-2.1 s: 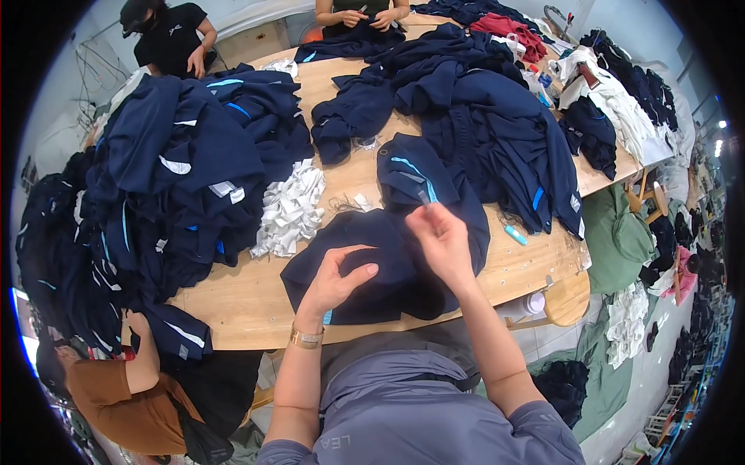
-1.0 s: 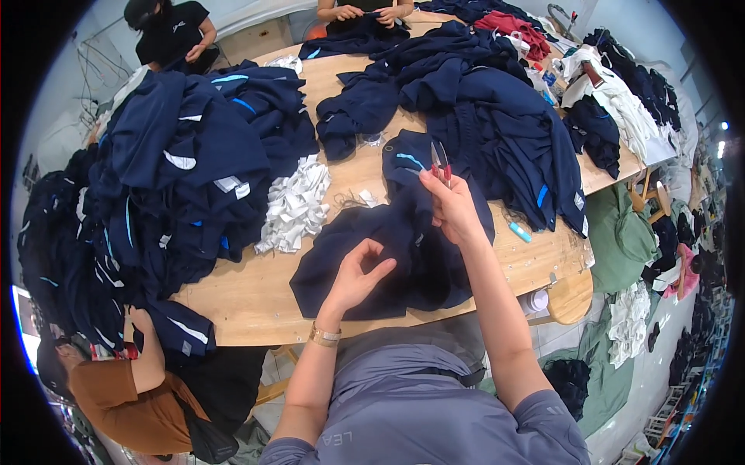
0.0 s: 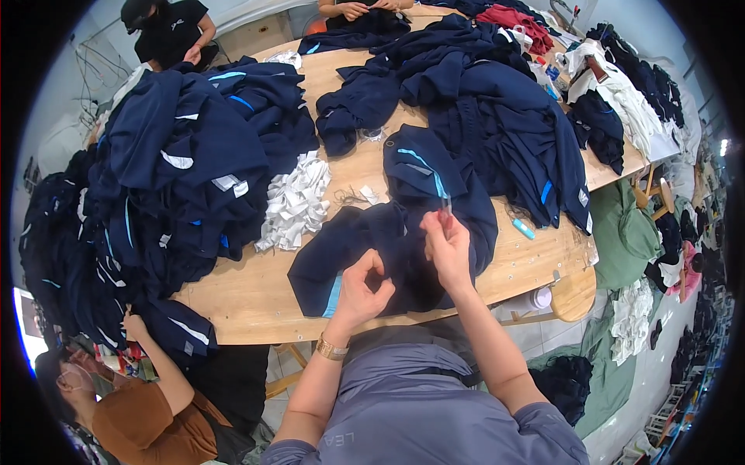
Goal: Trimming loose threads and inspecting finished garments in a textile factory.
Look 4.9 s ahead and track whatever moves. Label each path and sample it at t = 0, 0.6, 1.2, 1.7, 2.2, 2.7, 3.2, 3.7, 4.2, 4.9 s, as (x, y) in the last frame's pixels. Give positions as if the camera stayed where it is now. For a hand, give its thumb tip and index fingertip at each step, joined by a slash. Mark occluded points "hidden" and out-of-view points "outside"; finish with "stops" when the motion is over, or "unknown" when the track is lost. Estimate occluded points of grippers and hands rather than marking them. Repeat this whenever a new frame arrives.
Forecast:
red-handled thread snips: (446, 213) (473, 222) (444, 212) (420, 239) (404, 273) (411, 260) (405, 262) (408, 298) (413, 270) (406, 278)
left hand: (389, 278)/(378, 275) (390, 287)/(382, 282) (357, 253)/(350, 245) (352, 252)/(357, 242) (351, 248)/(356, 243) (346, 249)/(349, 242) (337, 249)/(351, 241) (354, 258)/(369, 260) (356, 253)/(375, 241) (380, 256)/(380, 248)
right hand: (423, 220)/(422, 232) (454, 220)/(446, 236) (418, 216)/(413, 223) (393, 251)/(393, 253) (389, 281)/(410, 280) (400, 268)/(416, 272) (389, 287)/(407, 267) (415, 288)/(417, 281) (403, 283)/(425, 276) (405, 288)/(430, 282)

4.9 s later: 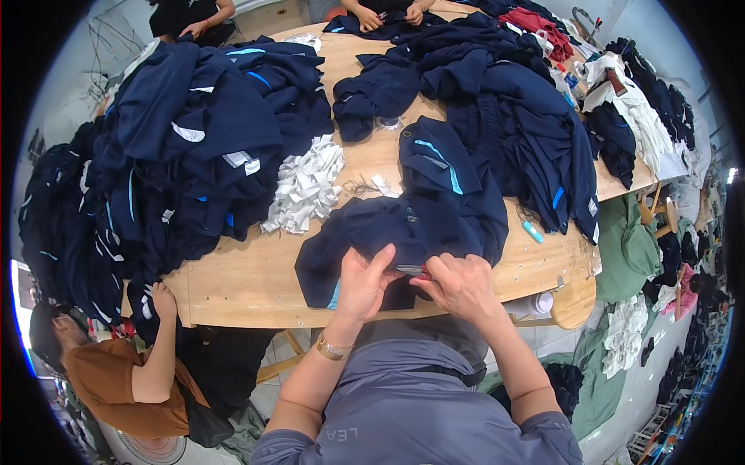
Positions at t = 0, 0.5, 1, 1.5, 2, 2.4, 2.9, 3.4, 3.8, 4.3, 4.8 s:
red-handled thread snips: (416, 271) (439, 254) (429, 265) (419, 269) (421, 267) (419, 256) (438, 255) (500, 239) (484, 242) (481, 234) (470, 227)
navy shirt with light blue stripes: (387, 244) (389, 244) (388, 244) (387, 244) (385, 244) (384, 245) (379, 253) (397, 233) (391, 237) (390, 243) (382, 250)
left hand: (391, 247)/(391, 238) (379, 239)/(389, 231) (393, 245)/(384, 226) (393, 245)/(371, 223) (391, 242)/(370, 224) (344, 227)/(354, 224) (392, 269)/(394, 277) (339, 241)/(364, 243) (333, 234)/(380, 223) (392, 252)/(432, 263) (413, 284)/(415, 279)
right hand: (414, 281)/(440, 277) (422, 273)/(444, 267) (420, 276)/(443, 272) (415, 280)/(439, 275) (418, 276)/(438, 271) (410, 274)/(426, 257) (427, 268)/(446, 260) (497, 230)/(491, 223) (479, 236)/(468, 234) (469, 236)/(464, 232) (446, 229)/(454, 235)

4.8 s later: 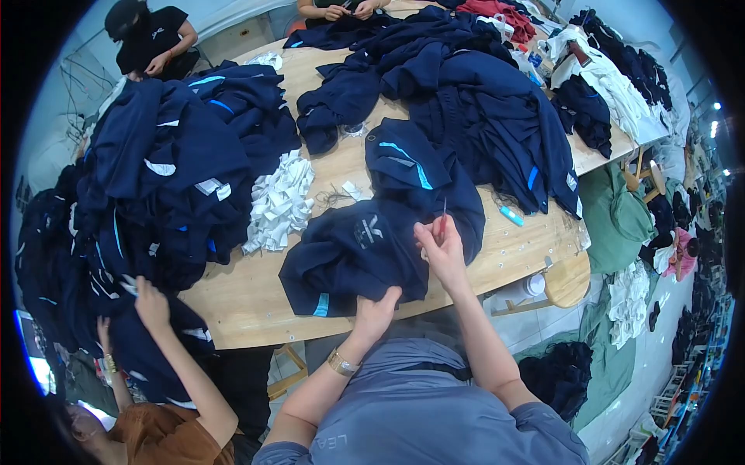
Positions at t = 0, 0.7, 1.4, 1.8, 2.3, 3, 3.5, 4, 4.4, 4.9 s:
red-handled thread snips: (443, 221) (414, 251) (427, 233) (478, 176) (529, 89) outside (482, 280) (471, 301) (467, 289) (456, 236)
navy shirt with light blue stripes: (359, 256) (349, 260) (356, 257) (364, 237) (345, 176) (304, 101) (373, 234) (374, 236) (373, 234) (372, 229)
left hand: (394, 285)/(395, 280) (410, 324)/(400, 322) (348, 249)/(337, 238) (331, 242)/(309, 203) (201, 128)/(196, 116) (123, 112)/(128, 74) (322, 338)/(308, 321) (416, 264)/(411, 269) (419, 230)/(418, 234) (398, 231)/(399, 237)
right hand: (419, 226)/(429, 231) (398, 270)/(407, 254) (415, 265)/(423, 246) (436, 213)/(463, 194) (508, 99)/(526, 90) (533, 3)/outside (464, 290)/(477, 275) (449, 299)/(469, 285) (449, 303)/(466, 286) (444, 242)/(458, 250)

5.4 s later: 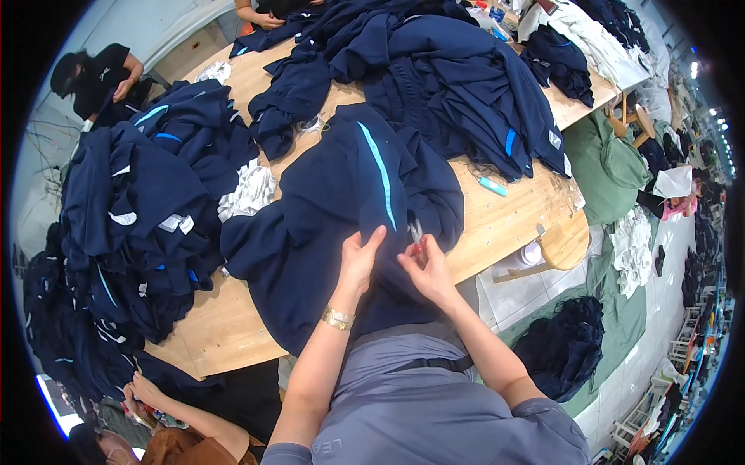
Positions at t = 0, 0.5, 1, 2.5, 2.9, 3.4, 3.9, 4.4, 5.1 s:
red-handled thread snips: (418, 238) (417, 221) (401, 247) (459, 239) (450, 224) (443, 206) (489, 234) (475, 266) (440, 257)
navy shirt with light blue stripes: (343, 232) (343, 236) (338, 230) (341, 238) (333, 242) (334, 260) (346, 264) (343, 264) (332, 261)
left hand: (382, 229)/(385, 229) (368, 233)/(373, 235) (351, 230)/(362, 229) (413, 302)/(410, 319) (357, 179)/(341, 175) (375, 283)/(366, 288) (321, 249)/(315, 246) (362, 295)/(356, 299) (359, 269)/(365, 268)
right hand: (402, 255)/(412, 250) (399, 235)/(406, 229) (394, 257)/(411, 250) (433, 251)/(452, 251) (426, 230)/(446, 237) (417, 216)/(436, 218) (471, 224)/(479, 229) (466, 268)/(472, 263) (431, 271)/(446, 269)

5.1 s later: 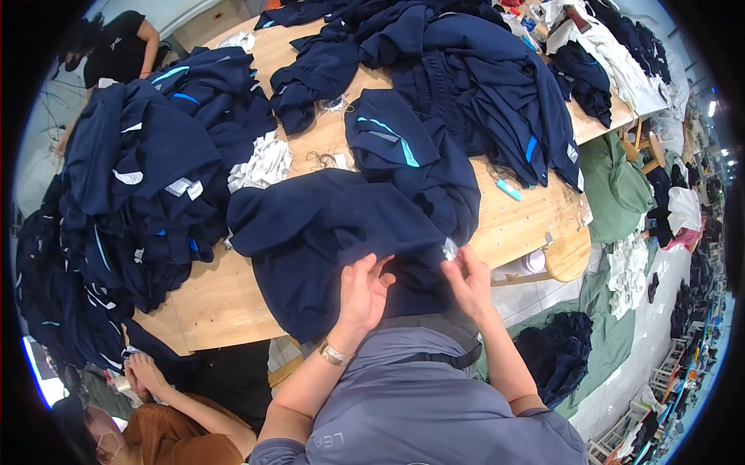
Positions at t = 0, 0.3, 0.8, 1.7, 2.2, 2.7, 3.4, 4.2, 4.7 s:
red-handled thread snips: (452, 252) (411, 262) (409, 262) (406, 261) (413, 252) (407, 261) (412, 271) (447, 230) (424, 249)
navy shirt with light blue stripes: (343, 244) (340, 248) (338, 248) (338, 247) (340, 247) (340, 247) (340, 246) (345, 260) (347, 261)
left hand: (371, 255)/(378, 254) (375, 263)/(385, 256) (372, 262)/(382, 255) (376, 262)/(387, 259) (372, 260)/(380, 256) (380, 262)/(381, 252) (382, 263)/(387, 258) (367, 242)/(374, 246) (363, 238)/(366, 243)
right hand: (441, 265)/(456, 265) (401, 274)/(425, 268) (398, 274)/(424, 268) (394, 272)/(420, 267) (392, 267)/(420, 258) (400, 272)/(423, 272) (398, 270)/(421, 262) (420, 239)/(435, 242) (415, 264)/(439, 255)

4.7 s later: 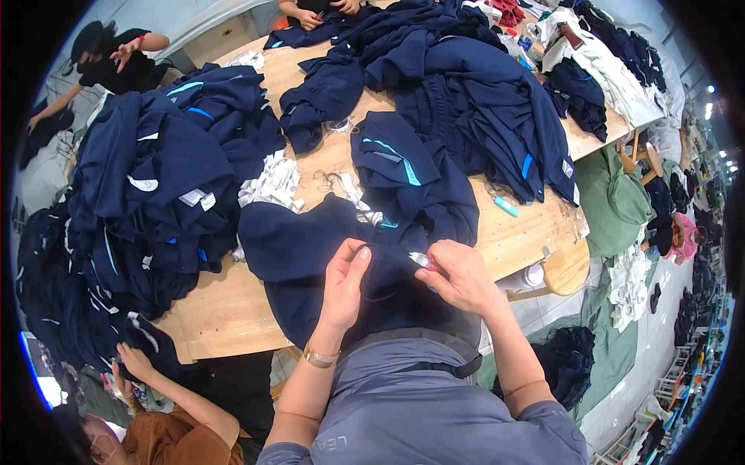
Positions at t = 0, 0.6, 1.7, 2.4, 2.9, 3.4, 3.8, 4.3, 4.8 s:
red-handled thread snips: (425, 262) (420, 266) (421, 263) (415, 263) (415, 262) (436, 236) (446, 243) (538, 191) (530, 216)
navy shirt with light blue stripes: (352, 272) hidden (351, 273) (353, 272) (353, 272) (355, 273) (354, 269) (365, 261) (367, 265)
right hand: (416, 275)/(439, 267) (413, 281)/(436, 270) (416, 277)/(438, 265) (417, 271)/(434, 261) (414, 273)/(433, 262) (417, 253)/(433, 249) (445, 240)/(451, 230) (515, 196)/(527, 191) (509, 212)/(513, 210)

